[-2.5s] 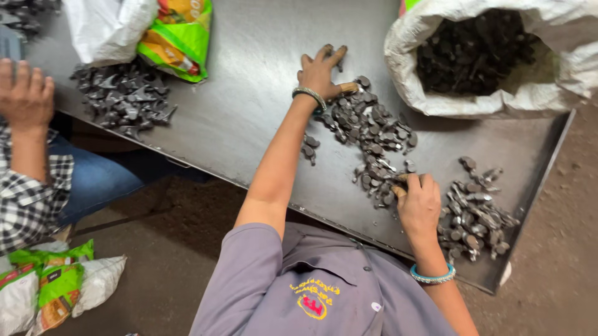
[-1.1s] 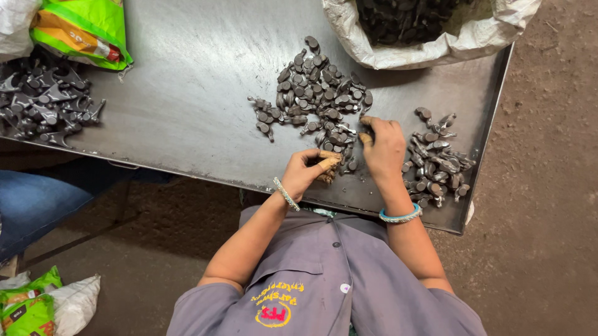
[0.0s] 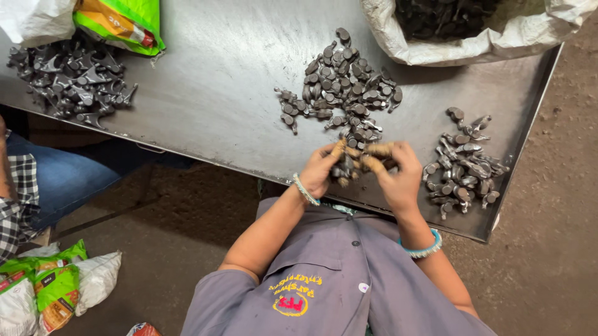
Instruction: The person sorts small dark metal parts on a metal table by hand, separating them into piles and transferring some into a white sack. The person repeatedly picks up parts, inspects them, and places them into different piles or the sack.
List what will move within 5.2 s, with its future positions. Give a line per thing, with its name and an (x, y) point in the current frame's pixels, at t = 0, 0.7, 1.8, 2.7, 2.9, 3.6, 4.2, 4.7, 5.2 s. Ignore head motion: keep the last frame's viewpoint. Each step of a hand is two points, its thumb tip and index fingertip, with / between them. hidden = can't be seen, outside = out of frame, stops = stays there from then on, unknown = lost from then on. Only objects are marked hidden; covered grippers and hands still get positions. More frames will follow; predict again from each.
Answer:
handful of dark metal parts: (342, 168) (331, 147) (350, 174) (357, 184) (356, 186) (354, 190) (352, 190) (330, 164) (334, 169)
small metal rocker arm: hidden hidden (396, 149) (378, 167) (379, 168) (375, 173) (387, 172) (476, 149) hidden
left hand: (342, 142)/(356, 151) (326, 130)/(333, 127) (350, 152)/(361, 158) (364, 164)/(373, 169) (363, 164)/(373, 172) (363, 167)/(373, 175) (366, 165)/(374, 177) (345, 149)/(349, 143) (346, 158)/(352, 154)
right hand: (366, 158)/(373, 148) (366, 138)/(375, 133) (382, 146)/(390, 137) (393, 162)/(388, 160) (394, 162)/(390, 164) (387, 163)/(390, 170) (377, 169)/(381, 170) (457, 147)/(474, 144) (390, 165)/(388, 153)

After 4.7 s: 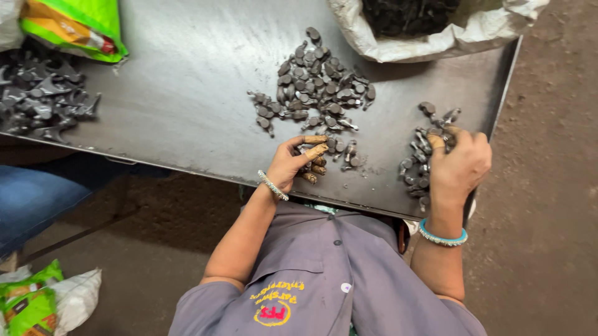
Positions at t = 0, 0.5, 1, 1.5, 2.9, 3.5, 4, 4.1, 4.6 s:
handful of dark metal parts: (306, 164) (311, 169) (313, 171) (332, 178) (312, 161) (399, 7) hidden hidden hidden
small metal rocker arm: (353, 162) (354, 165) (369, 154) (361, 158) (378, 147) (414, 79) (395, 116) (391, 124) (417, 153)
left hand: (320, 148)/(324, 141) (322, 157)/(328, 152) (325, 156)/(333, 153) (339, 158)/(349, 156) (305, 136)/(325, 144) outside (308, 97)/(296, 72) (283, 112)/(260, 74) (295, 155)/(271, 106)
right hand: (428, 137)/(443, 133) (366, 160)/(363, 149) (371, 160)/(380, 147) (376, 158)/(370, 152) (385, 151)/(376, 147) (425, 84)/(415, 75) (402, 123)/(396, 111) (398, 128)/(392, 115) (409, 159)/(420, 150)

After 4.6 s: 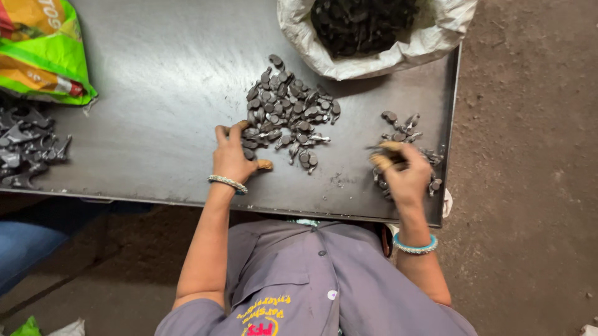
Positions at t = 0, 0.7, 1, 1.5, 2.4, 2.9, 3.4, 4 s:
handful of dark metal parts: hidden hidden hidden hidden (304, 181) (281, 174) (302, 181) (307, 194)
left hand: (272, 165)/(244, 122) (289, 174)/(267, 141) (305, 175)/(285, 143) (305, 170)/(290, 149) (297, 161)/(312, 167) (298, 166)/(299, 161) (322, 180)/(318, 176) (319, 177)/(325, 184)
right hand: (376, 157)/(385, 148) (316, 173)/(313, 158) (333, 187)/(334, 168) (330, 197)/(332, 179) (328, 176)/(323, 167) (329, 175)/(322, 166) (342, 166)/(341, 158) (345, 167)/(340, 164)

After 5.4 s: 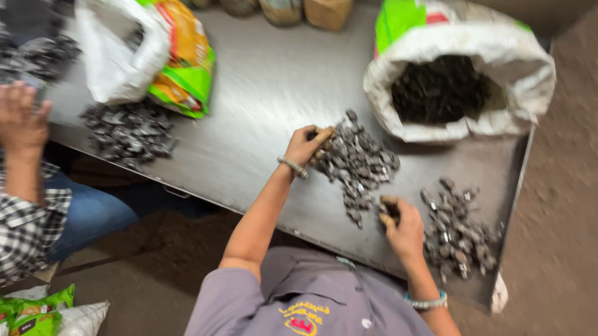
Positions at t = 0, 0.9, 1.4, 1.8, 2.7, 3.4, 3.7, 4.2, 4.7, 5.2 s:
handful of dark metal parts: (316, 142) (344, 223) (344, 224) (342, 236) (334, 214) (349, 217) (352, 224) (338, 209) (346, 217) (352, 226)
small metal rocker arm: (387, 209) (375, 220) (374, 222) (369, 226) hidden hidden hidden hidden hidden hidden
small metal rocker arm: hidden hidden hidden hidden hidden hidden hidden (383, 217) (395, 217) (369, 219)
left hand: (334, 127)/(334, 134) (363, 223)/(363, 215) (363, 228)/(365, 219) (358, 221)/(362, 224) (353, 214)/(346, 199) (359, 207)/(363, 207) (351, 202)/(365, 208) (350, 193)/(353, 184) (358, 204)/(358, 197) (349, 201)/(363, 207)
right hand: (384, 217)/(387, 201) (388, 223)/(384, 213) (385, 223)/(381, 213) (383, 223)/(377, 218) (384, 221)/(382, 205) (391, 220)/(396, 211) (378, 217)/(378, 210) (379, 227)/(382, 209) (404, 215)/(398, 209) (381, 213)/(378, 208)

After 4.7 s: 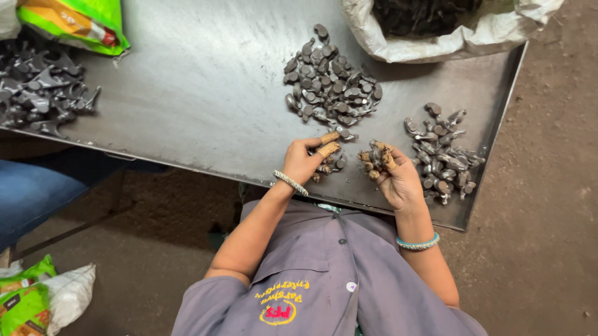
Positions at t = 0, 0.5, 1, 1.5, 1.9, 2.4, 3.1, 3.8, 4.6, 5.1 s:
handful of dark metal parts: (323, 162) (330, 171) (316, 161) (332, 174) (320, 169) outside hidden hidden hidden hidden
handful of dark metal parts: hidden hidden hidden hidden hidden hidden hidden (337, 167) (319, 162) (312, 157)
small metal rocker arm: (376, 156) (348, 161) hidden hidden hidden hidden hidden hidden hidden hidden
small metal rocker arm: hidden hidden hidden hidden hidden hidden hidden hidden (351, 165) (371, 160)
left hand: (335, 147)/(335, 139) (325, 143)/(340, 148) (318, 140)/(326, 143) (338, 149)/(349, 156) (319, 146)/(334, 151) outside (349, 150)/(347, 142) (344, 156)/(346, 151) (326, 138)/(331, 146) (316, 139)/(321, 140)
right hand: (385, 153)/(378, 147) (361, 154)/(357, 148) (357, 142)/(359, 131) (369, 146)/(361, 148) (350, 150)/(350, 145) (330, 156)/(333, 137) (364, 159)/(370, 144) (371, 163)/(373, 151) (359, 172)/(356, 154) (380, 156)/(373, 147)

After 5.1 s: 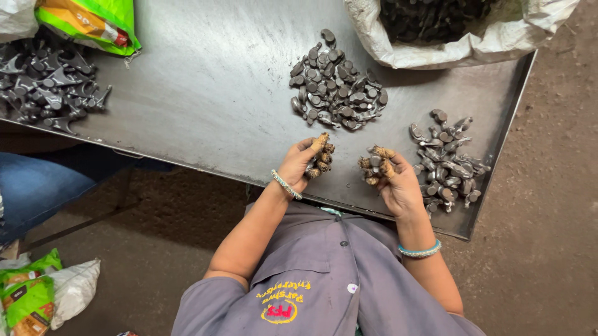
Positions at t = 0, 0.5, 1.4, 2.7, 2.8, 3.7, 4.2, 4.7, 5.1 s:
handful of dark metal parts: (316, 161) (336, 170) (304, 139) (318, 162) (320, 161) (309, 150) (328, 170) (333, 171) (334, 145)
small metal rocker arm: (375, 165) (354, 163) hidden hidden hidden hidden hidden hidden hidden
small metal rocker arm: hidden hidden hidden (349, 151) (349, 151) (345, 149) (366, 159) (348, 159) hidden
left hand: (320, 142)/(325, 144) (334, 146)/(345, 154) (317, 136)/(312, 118) (318, 136)/(335, 150) (322, 137)/(339, 151) (303, 127)/(320, 132) (336, 154)/(342, 155) (330, 147)/(347, 155) (326, 114)/(347, 120)
right hand: (384, 162)/(377, 153) (361, 164)/(356, 152) (359, 151)/(368, 136) (394, 152)/(387, 143) (397, 152)/(388, 146) (342, 161)/(348, 140) (373, 165)/(378, 147) (352, 162)/(352, 149) (356, 156)/(351, 139)

